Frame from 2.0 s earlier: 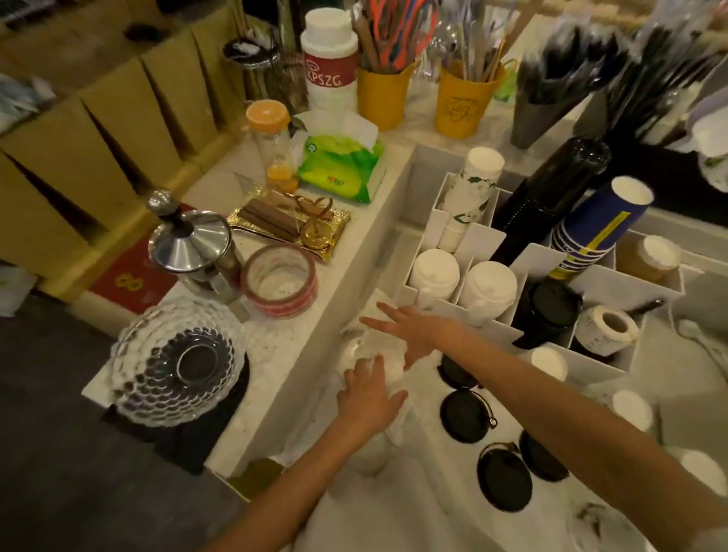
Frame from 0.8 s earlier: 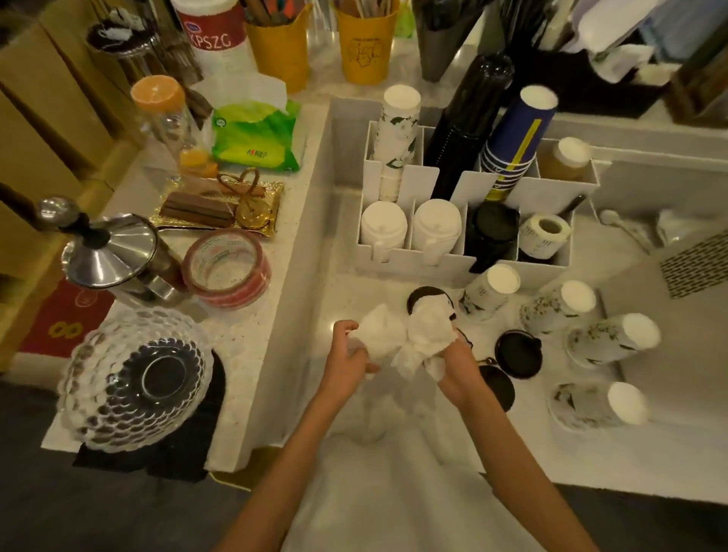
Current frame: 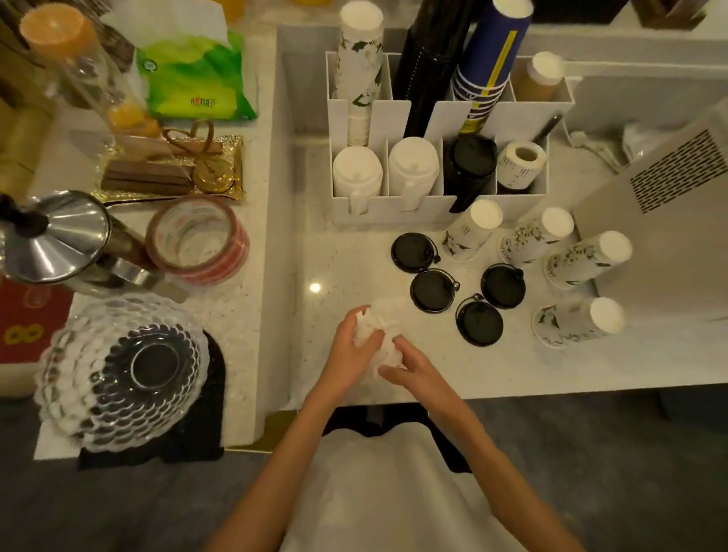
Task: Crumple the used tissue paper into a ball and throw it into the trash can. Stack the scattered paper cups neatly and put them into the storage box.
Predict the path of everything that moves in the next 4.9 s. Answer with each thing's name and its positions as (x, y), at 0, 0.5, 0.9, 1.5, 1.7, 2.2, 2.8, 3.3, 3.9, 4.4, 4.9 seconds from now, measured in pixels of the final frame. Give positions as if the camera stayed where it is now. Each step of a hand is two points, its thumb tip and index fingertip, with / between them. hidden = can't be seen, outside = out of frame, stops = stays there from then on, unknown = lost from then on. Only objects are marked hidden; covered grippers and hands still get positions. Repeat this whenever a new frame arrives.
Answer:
white tissue paper: (378, 339) (400, 375) (332, 428) (261, 477) (275, 450) (290, 400) (267, 411) (272, 415) stops
left hand: (384, 324)/(378, 304) (415, 370)/(392, 349) (338, 473)/(320, 451) outside/(174, 540) (201, 505)/(198, 489) (245, 439)/(249, 430) (235, 438)/(233, 433) (154, 532)/(164, 511) (295, 520)/(306, 488) (481, 398)/(490, 380) (468, 322)/(458, 314)
right hand: (377, 367)/(372, 332) (420, 402)/(412, 368) (343, 486)/(322, 437) (194, 544)/(192, 521) (221, 496)/(214, 489) (264, 426)/(258, 421) (249, 423)/(247, 409) (181, 501)/(168, 499) (354, 500)/(345, 472) (554, 406)/(538, 390) (524, 318)/(514, 307)

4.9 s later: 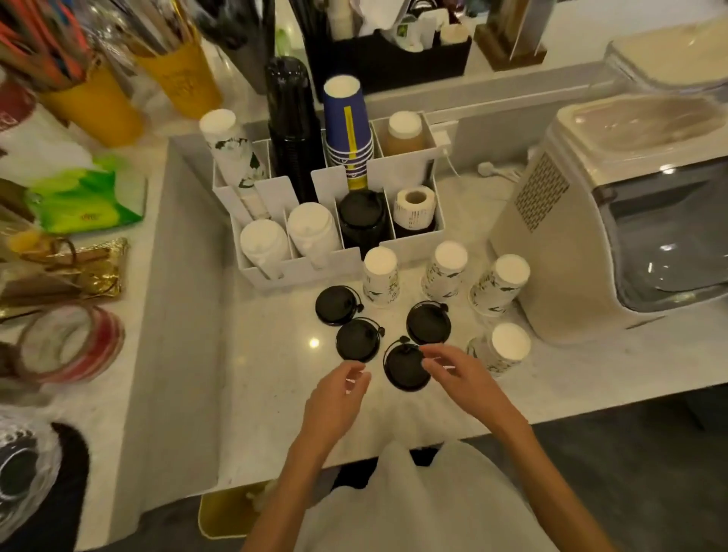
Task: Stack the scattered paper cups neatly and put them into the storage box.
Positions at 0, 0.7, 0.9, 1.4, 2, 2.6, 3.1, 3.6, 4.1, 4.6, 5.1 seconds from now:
white leaf-print paper cup: (381, 274) (381, 273) (385, 279) (299, 370) (324, 346) (331, 342) (325, 360) hidden hidden hidden hidden
white leaf-print paper cup: (445, 270) (445, 270) (445, 270) (445, 270) (445, 270) (432, 265) (320, 329) (322, 346) (326, 344) (336, 337) (359, 345)
left hand: (368, 373)/(365, 365) (384, 288)/(377, 270) (380, 305)/(367, 276) (322, 386)/(299, 369) (337, 370)/(307, 343) (341, 371)/(311, 344) (340, 368)/(311, 347) (338, 369)/(309, 347) (338, 365)/(308, 340) (339, 361)/(310, 335) (361, 370)/(338, 337)
right hand: (424, 360)/(418, 349) (362, 269)/(382, 248) (367, 276)/(386, 251) (280, 383)/(285, 344) (381, 286)/(389, 257) (419, 254)/(440, 222) (315, 330)/(285, 293) (329, 347)/(290, 329) (320, 348)/(293, 323) (335, 321)/(322, 289) (486, 278)/(507, 254)

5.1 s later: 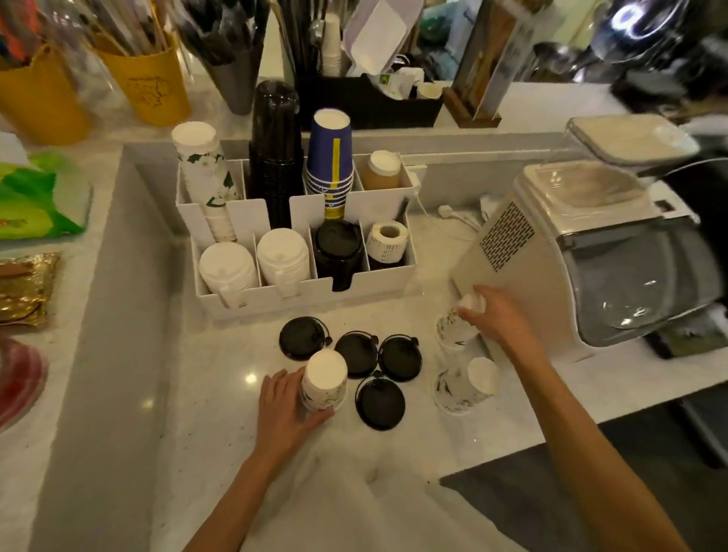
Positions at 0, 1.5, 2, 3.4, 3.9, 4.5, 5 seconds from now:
white leaf-print paper cup: (461, 321) (321, 386) (320, 383) hidden hidden hidden hidden
white leaf-print paper cup: (466, 384) (466, 384) (466, 384) (316, 377) (312, 390) (321, 380) (317, 369)
right hand: (459, 312)/(476, 290) (341, 386)/(300, 348) (333, 391)/(304, 342) (343, 362)/(291, 350) (318, 400)/(291, 356) (313, 413)/(325, 326) (304, 409)/(317, 349)

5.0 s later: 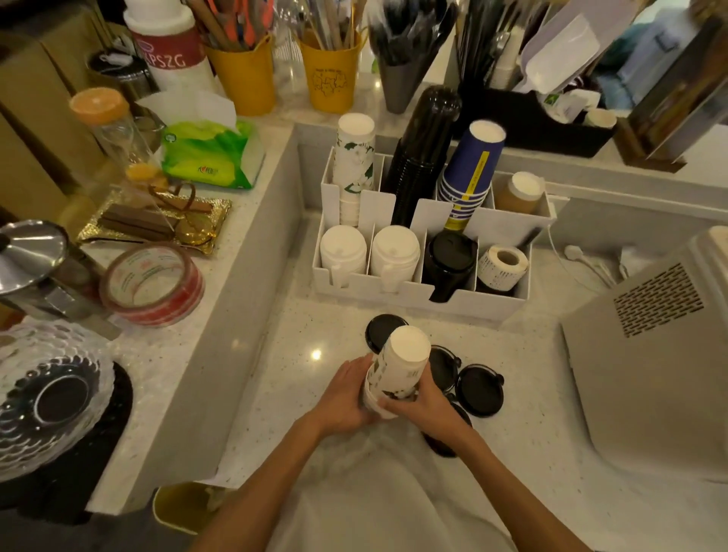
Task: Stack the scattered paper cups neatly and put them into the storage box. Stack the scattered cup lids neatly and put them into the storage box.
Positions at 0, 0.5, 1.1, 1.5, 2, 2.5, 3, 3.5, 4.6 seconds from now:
white leaf-print paper cup: (397, 369) (395, 135) (342, 49) (358, 100) (360, 131) (356, 122) stops
black plastic cup lid: (384, 331) (384, 331) (384, 331) (384, 331) (384, 331) (384, 331) (388, 334) (385, 335) (367, 356)
black plastic cup lid: (441, 366) (441, 366) (441, 366) (441, 366) (441, 366) (441, 366) (441, 366) (441, 366) (418, 348)
left hand: (396, 410)/(385, 357) (313, 251)/(309, 241) (319, 242)/(327, 232) (317, 240)/(321, 231) (316, 240)/(322, 230) (319, 242)/(322, 232) (340, 335)/(344, 323) (357, 329)/(380, 332) (353, 326)/(380, 334)
right hand: (377, 402)/(403, 350) (374, 188)/(383, 139) (325, 96)/(336, 42) (339, 133)/(361, 97) (339, 169)/(356, 134) (357, 169)/(364, 127) (393, 335)/(399, 311) (372, 350)/(397, 314) (396, 368)/(427, 333)

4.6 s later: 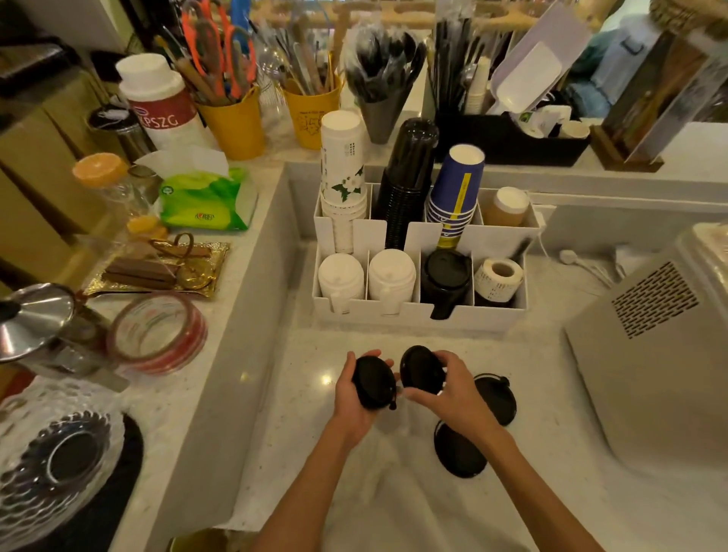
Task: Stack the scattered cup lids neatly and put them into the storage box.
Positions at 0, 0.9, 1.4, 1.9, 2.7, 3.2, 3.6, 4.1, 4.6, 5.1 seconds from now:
black plastic cup lid: (422, 370) (395, 379) (396, 385) (390, 389) hidden hidden hidden hidden hidden hidden
black plastic cup lid: (496, 398) (496, 398) (496, 398) (492, 403) (406, 379) (413, 387) (415, 390) (397, 385) (403, 383) hidden
black plastic cup lid: (458, 450) (458, 450) (458, 450) (458, 450) (458, 450) (458, 450) (458, 450) (455, 444) (445, 397) (408, 387)
left hand: (356, 352)/(385, 357) (372, 350)/(402, 352) (382, 356)/(409, 359) (378, 360)/(403, 364) (386, 357)/(411, 356) (398, 359)/(420, 361) (397, 356)/(424, 365) (377, 356)/(407, 360) (388, 353)/(413, 355) (391, 352)/(415, 353)
right hand: (402, 392)/(431, 352) (385, 405)/(411, 355) (383, 410)/(413, 361) (486, 431)/(492, 387) (390, 375)/(421, 355) (398, 368)/(432, 376) (402, 372)/(432, 378) (442, 457)/(465, 414) (431, 389)/(455, 374) (406, 366)/(430, 378)

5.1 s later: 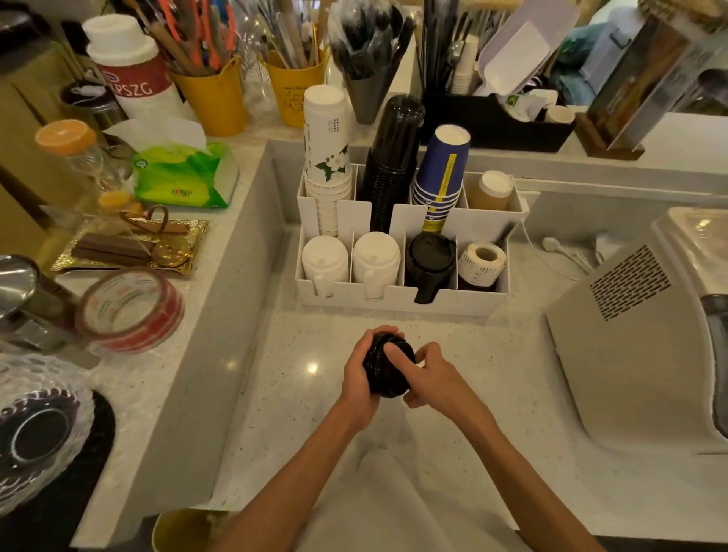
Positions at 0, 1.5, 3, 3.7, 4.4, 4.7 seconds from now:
black plastic cup lid: (389, 364) (377, 363) (386, 338) (423, 283) (445, 227) (442, 233)
left hand: (374, 333)/(397, 335) (364, 335)/(393, 339) (375, 323)/(396, 324) (406, 283)/(407, 268) (428, 234)/(424, 225) (409, 239)/(408, 235)
right hand: (388, 346)/(412, 358) (370, 387)/(387, 332) (404, 341)/(422, 334) (443, 294)/(453, 278) (456, 246)/(453, 251) (453, 252)/(453, 255)

